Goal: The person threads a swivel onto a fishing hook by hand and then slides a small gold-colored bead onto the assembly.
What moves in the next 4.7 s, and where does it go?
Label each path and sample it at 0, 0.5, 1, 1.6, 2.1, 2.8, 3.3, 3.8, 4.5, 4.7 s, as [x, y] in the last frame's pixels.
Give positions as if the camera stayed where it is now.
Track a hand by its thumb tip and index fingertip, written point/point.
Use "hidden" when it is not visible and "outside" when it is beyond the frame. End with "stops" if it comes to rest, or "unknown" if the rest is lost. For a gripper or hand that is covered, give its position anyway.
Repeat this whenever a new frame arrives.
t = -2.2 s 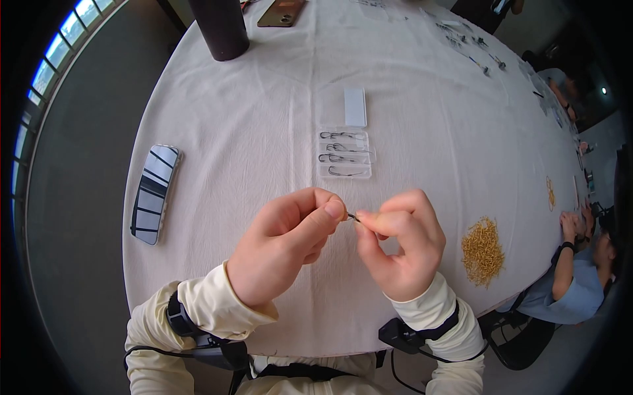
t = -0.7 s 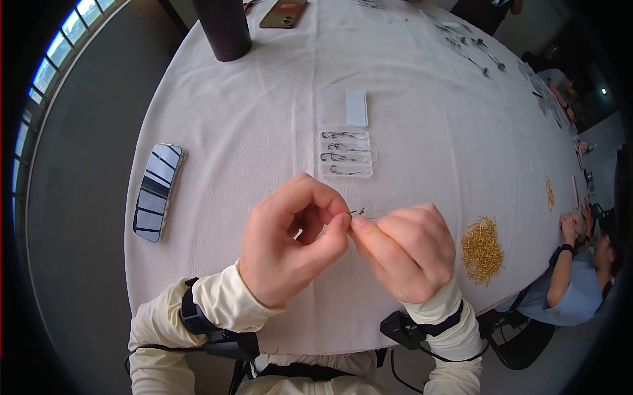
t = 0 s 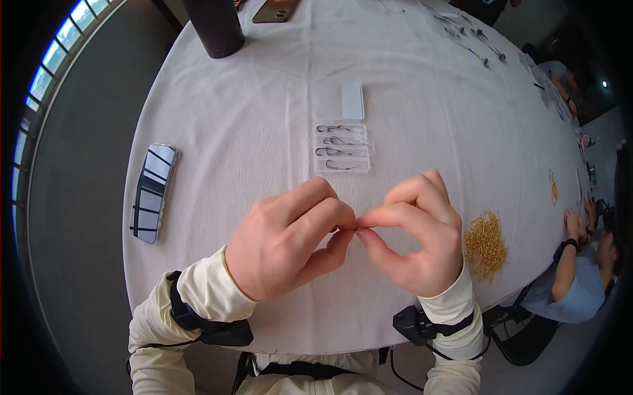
black fishing hook: [356, 228] [361, 225] [356, 230] [363, 286] [382, 245] [387, 228] [365, 234] [361, 222] stops
gold swivel: hidden [358, 225] hidden hidden [361, 255] [356, 226] [359, 228] [355, 212] stops
left hand: [337, 234]/[342, 227] [346, 231]/[346, 222] [341, 234]/[338, 229] [357, 275]/[360, 285] [368, 242]/[362, 249] [347, 207]/[349, 228] [354, 218]/[352, 231] [344, 220]/[336, 219] stops
right hand: [371, 232]/[374, 222] [367, 226]/[374, 222] [375, 218]/[371, 208] [368, 270]/[370, 264] [388, 244]/[397, 239] [394, 223]/[398, 224] [371, 235]/[377, 234] [364, 229]/[383, 234] stops

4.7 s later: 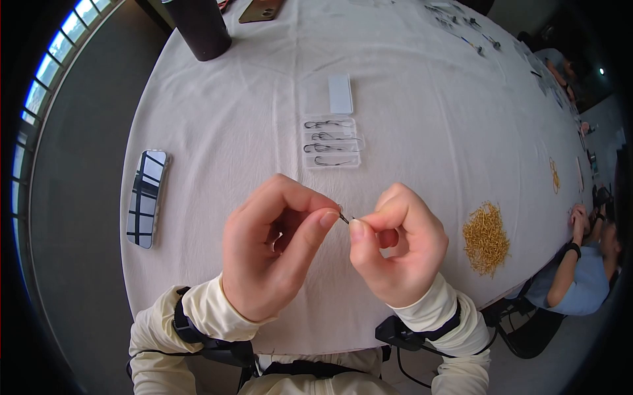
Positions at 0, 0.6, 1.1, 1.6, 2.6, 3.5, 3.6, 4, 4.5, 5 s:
black fishing hook: [345, 219] [338, 214] [338, 223] [344, 228] [317, 212] [333, 213] [332, 213] [333, 223] [340, 222] [348, 200]
gold swivel: [340, 207] [335, 208] [333, 221] [339, 226] hidden hidden hidden hidden [332, 227] [344, 230]
left hand: [327, 215]/[320, 213] [324, 220]/[323, 214] [321, 216]/[315, 210] [326, 220]/[329, 222] [293, 220]/[313, 225] [318, 221]/[315, 211] [313, 220]/[314, 212] [304, 223]/[298, 223] [314, 221]/[307, 225] [324, 226]/[318, 226]
right hand: [347, 227]/[369, 233] [355, 216]/[348, 219] [349, 222]/[342, 225] [350, 229]/[363, 233] [341, 223]/[322, 213] [345, 218]/[330, 212] [332, 226]/[319, 222] [346, 220]/[345, 211] [354, 224]/[368, 226] [357, 211]/[370, 212]

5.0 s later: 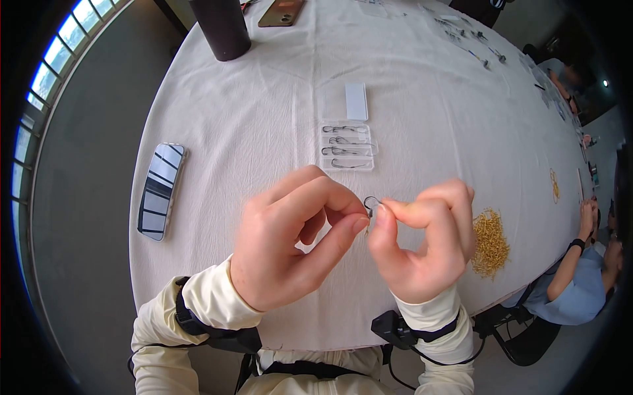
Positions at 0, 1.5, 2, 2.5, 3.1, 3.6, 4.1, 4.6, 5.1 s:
black fishing hook: [372, 200] [379, 191] [371, 195] [372, 193] [370, 191] [354, 186] [360, 201] [360, 198] [355, 200]
gold swivel: [368, 227] [361, 206] [366, 210] [365, 206] [364, 206] hidden hidden hidden hidden
left hand: [350, 223]/[345, 223] [346, 214]/[347, 208] [360, 218]/[359, 216] [356, 208]/[365, 206] [351, 204]/[357, 207] [348, 201]/[354, 204] [350, 200]/[353, 204] [343, 197]/[353, 200] [344, 193]/[348, 197]
right hand: [378, 211]/[392, 212] [386, 198]/[398, 210] [379, 203]/[389, 213] [378, 203]/[389, 211] [377, 203]/[386, 207] [369, 198]/[369, 193] [369, 206]/[372, 191] [363, 212]/[370, 204] [370, 216]/[373, 203]

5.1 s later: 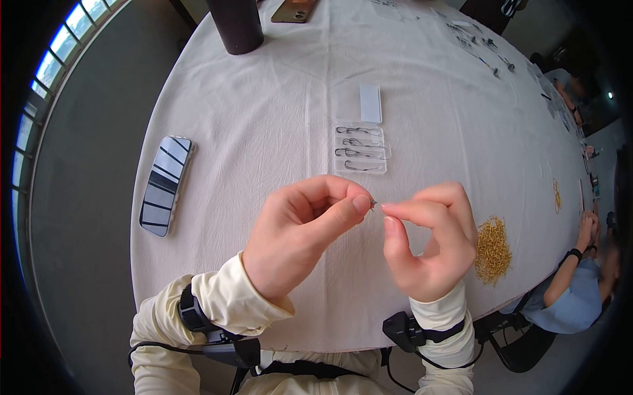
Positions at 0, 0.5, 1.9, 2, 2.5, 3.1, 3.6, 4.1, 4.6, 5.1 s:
black fishing hook: [374, 204] [383, 209] [393, 205] [393, 204] [389, 209] [396, 209] [404, 204] [379, 210] [357, 218] [360, 224]
gold swivel: hidden hidden [374, 208] [374, 205] [374, 213] [376, 204] [378, 199] [367, 203] [362, 214] [369, 216]
left hand: [364, 197]/[367, 202] [369, 203]/[376, 206] [360, 204]/[372, 194] [362, 206]/[375, 192] [356, 231]/[370, 194] [359, 215]/[367, 204] [348, 209]/[363, 195] [339, 207]/[359, 194] [343, 210]/[355, 201] [351, 211]/[356, 197]
right hand: [386, 221]/[392, 208] [390, 212]/[396, 206] [402, 211]/[407, 203] [400, 212]/[409, 205] [399, 212]/[406, 206] [406, 207]/[410, 204] [414, 202]/[419, 201] [394, 211]/[394, 198] [373, 226]/[380, 204] [372, 224]/[384, 219]

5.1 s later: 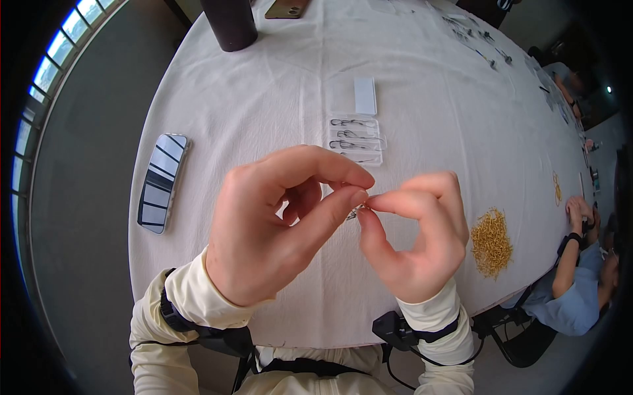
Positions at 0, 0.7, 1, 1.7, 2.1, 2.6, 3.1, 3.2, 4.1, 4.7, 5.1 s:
black fishing hook: [353, 213] [355, 209] [358, 203] [349, 215] [347, 213] [350, 208] [344, 226] [357, 221] [346, 221] stops
gold swivel: [362, 205] [364, 200] [366, 197] [358, 188] [365, 207] [364, 205] [359, 194] [359, 194] [346, 202] [354, 217] [388, 180]
left hand: [343, 199]/[348, 186] [346, 192]/[340, 172] [345, 187]/[339, 168] [333, 176]/[329, 158] [340, 198]/[341, 184] [342, 197]/[344, 182] [347, 169]/[338, 160] [347, 167]/[339, 159] [339, 182]/[314, 165] [353, 200]/[335, 179] [363, 217]/[361, 209]
right hand: [366, 214]/[378, 208] [365, 219]/[374, 209] [361, 217]/[375, 206] [362, 213]/[367, 209] [356, 218]/[367, 199] [360, 215]/[371, 202] [361, 220]/[371, 215] [362, 220]/[371, 215] [357, 234]/[363, 233] [360, 208]/[357, 201] [393, 192]/[387, 189]

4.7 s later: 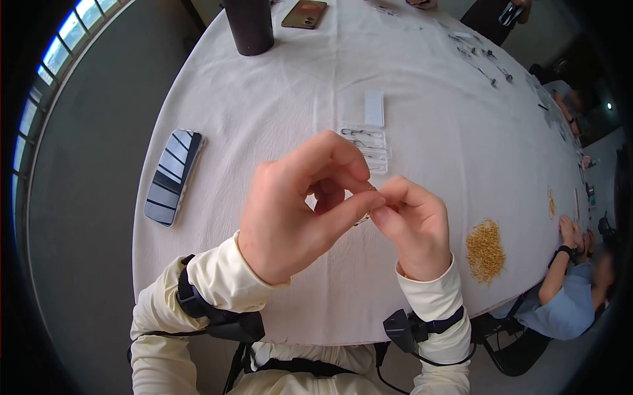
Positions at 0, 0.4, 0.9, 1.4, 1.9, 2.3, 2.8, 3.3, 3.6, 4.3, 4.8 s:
black fishing hook: [363, 219] [366, 218] [378, 212] [389, 206] [540, 232] [531, 248] stops
gold swivel: [363, 218] [395, 186] [382, 185] [398, 179] [470, 208] [506, 224] [534, 238] stops
gold swivel: hidden hidden hidden hidden hidden hidden hidden hidden [437, 194] [401, 232] [389, 219]
left hand: [366, 201]/[353, 182] [374, 217]/[373, 210] [376, 218]/[362, 219] [384, 223]/[376, 201] [354, 202]/[353, 184] [337, 190]/[338, 176] [340, 191]/[342, 180] [343, 193]/[343, 183] [345, 195]/[345, 185] [384, 244]/[385, 237] [381, 234]/[375, 232]
right hand: [372, 209]/[369, 204] [401, 196]/[396, 194] [389, 199]/[379, 191] [402, 194]/[395, 188] [555, 235]/[552, 233] [534, 232]/[536, 233] [500, 231]/[501, 224] [490, 210]/[492, 210] [445, 184]/[446, 181] [413, 218]/[412, 210] [396, 226]/[397, 215]

